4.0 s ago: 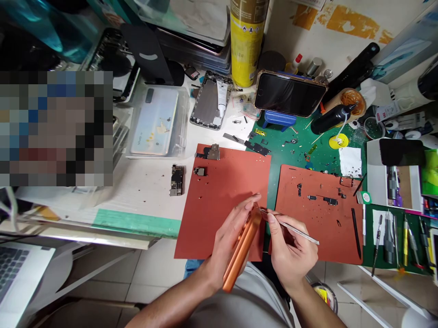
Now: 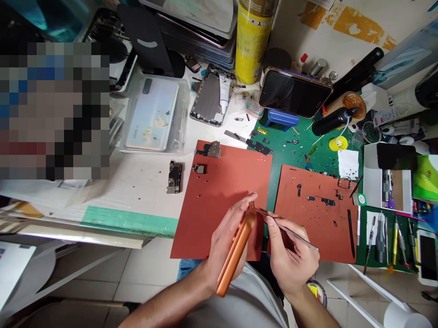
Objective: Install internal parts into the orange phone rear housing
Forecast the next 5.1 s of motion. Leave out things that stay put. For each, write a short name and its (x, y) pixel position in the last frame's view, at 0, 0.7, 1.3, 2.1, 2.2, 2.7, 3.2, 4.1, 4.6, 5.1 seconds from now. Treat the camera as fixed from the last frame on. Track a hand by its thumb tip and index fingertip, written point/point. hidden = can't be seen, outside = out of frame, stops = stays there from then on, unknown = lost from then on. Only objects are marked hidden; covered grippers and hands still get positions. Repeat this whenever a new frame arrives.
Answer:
orange phone rear housing: (236, 251) (231, 251) (231, 252) (232, 253) (232, 252) (233, 252) (233, 252) (233, 238) (233, 234) (238, 240)
metal tweezers: (287, 230) (298, 219) (296, 218) (297, 217) (297, 217) (298, 214) (298, 213) (284, 224) stops
right hand: (270, 224)/(272, 220) (283, 214)/(288, 213) (281, 214)/(283, 213) (281, 213)/(284, 213) (281, 213)/(283, 212) (283, 212)/(286, 211) (284, 211)/(289, 210) (270, 218)/(275, 220) stops

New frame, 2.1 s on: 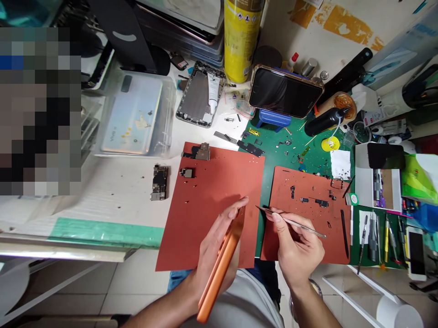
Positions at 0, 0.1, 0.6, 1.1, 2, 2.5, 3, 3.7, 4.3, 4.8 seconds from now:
orange phone rear housing: (222, 264) (222, 264) (222, 265) (222, 264) (225, 247) (225, 241) (229, 249) (232, 261) stops
metal tweezers: (291, 221) (291, 221) (292, 218) (292, 216) (278, 229) (277, 229) (277, 232) (277, 239) stops
right hand: (275, 218)/(278, 217) (275, 217)/(277, 217) (277, 216)/(279, 215) (278, 215)/(283, 214) (264, 223)/(268, 225) (263, 223)/(267, 224) (262, 225)/(267, 227) (259, 231)/(266, 230) (259, 231)/(265, 230) (256, 232)/(262, 230)

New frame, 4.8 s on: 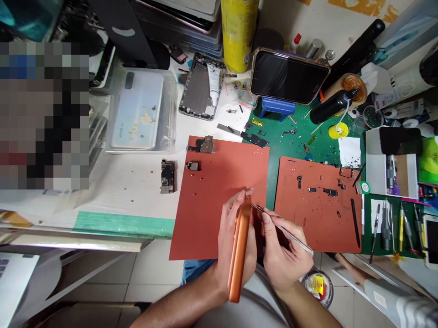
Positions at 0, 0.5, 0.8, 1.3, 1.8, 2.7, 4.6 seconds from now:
orange phone rear housing: (240, 250) (241, 247) (241, 196) (263, 211) (265, 212) (264, 209) (229, 200)
metal tweezers: (283, 230) (288, 226) (295, 208) (292, 209) (295, 207) (297, 215) (291, 215)
left hand: (249, 216)/(249, 193) (249, 217)/(246, 191) (238, 211)/(246, 195) (241, 215)/(258, 202) (240, 217)/(260, 201) (238, 215)/(257, 198) (239, 220)/(260, 207)
right hand: (263, 221)/(270, 218) (270, 219)/(277, 218) (285, 208)/(290, 206) (273, 205)/(281, 207) (274, 205)/(278, 205) (274, 211)/(282, 211) (284, 213)/(288, 212)

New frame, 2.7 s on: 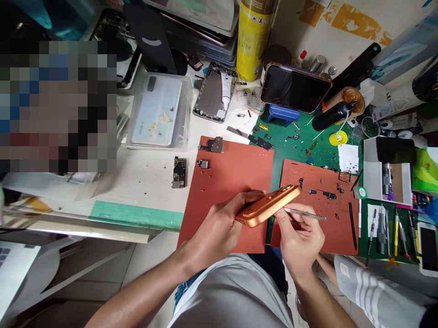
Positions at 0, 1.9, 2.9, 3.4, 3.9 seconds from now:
orange phone rear housing: (268, 206) (236, 197) (235, 191) (236, 195) (237, 195)
metal tweezers: (298, 212) (293, 213) (294, 205) (295, 221) (295, 221)
left hand: (244, 211)/(262, 196) (244, 216)/(264, 204) (244, 215)/(261, 209) (226, 219)/(255, 214) (227, 221)/(257, 214)
right hand: (278, 208)/(284, 209) (287, 210)/(290, 210) (288, 207)/(290, 205) (289, 219)/(292, 219) (289, 218)/(292, 218)

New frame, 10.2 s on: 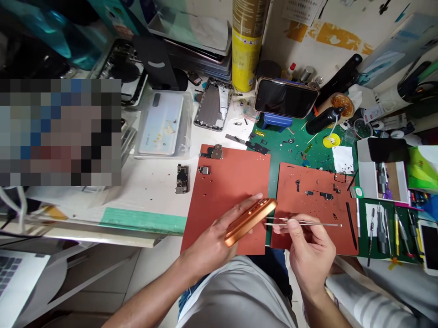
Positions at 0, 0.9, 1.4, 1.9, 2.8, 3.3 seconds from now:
orange phone rear housing: (250, 221) (267, 224) stops
left hand: (236, 228)/(259, 196) (237, 226)/(266, 201) (242, 223)/(269, 199) (237, 224)/(268, 201) (234, 226)/(265, 205) (238, 225)/(264, 203)
right hand: (288, 220)/(291, 220) (270, 219)/(266, 213) (268, 219)/(264, 213) unknown

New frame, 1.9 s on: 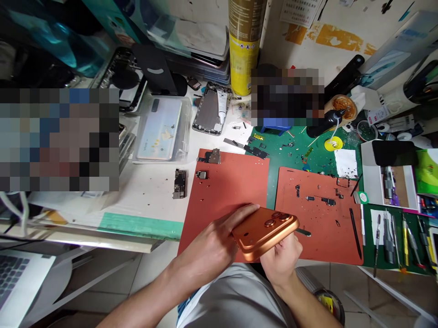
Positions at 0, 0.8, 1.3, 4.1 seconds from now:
metal tweezers: (301, 232) (300, 229) (297, 232) (290, 238)

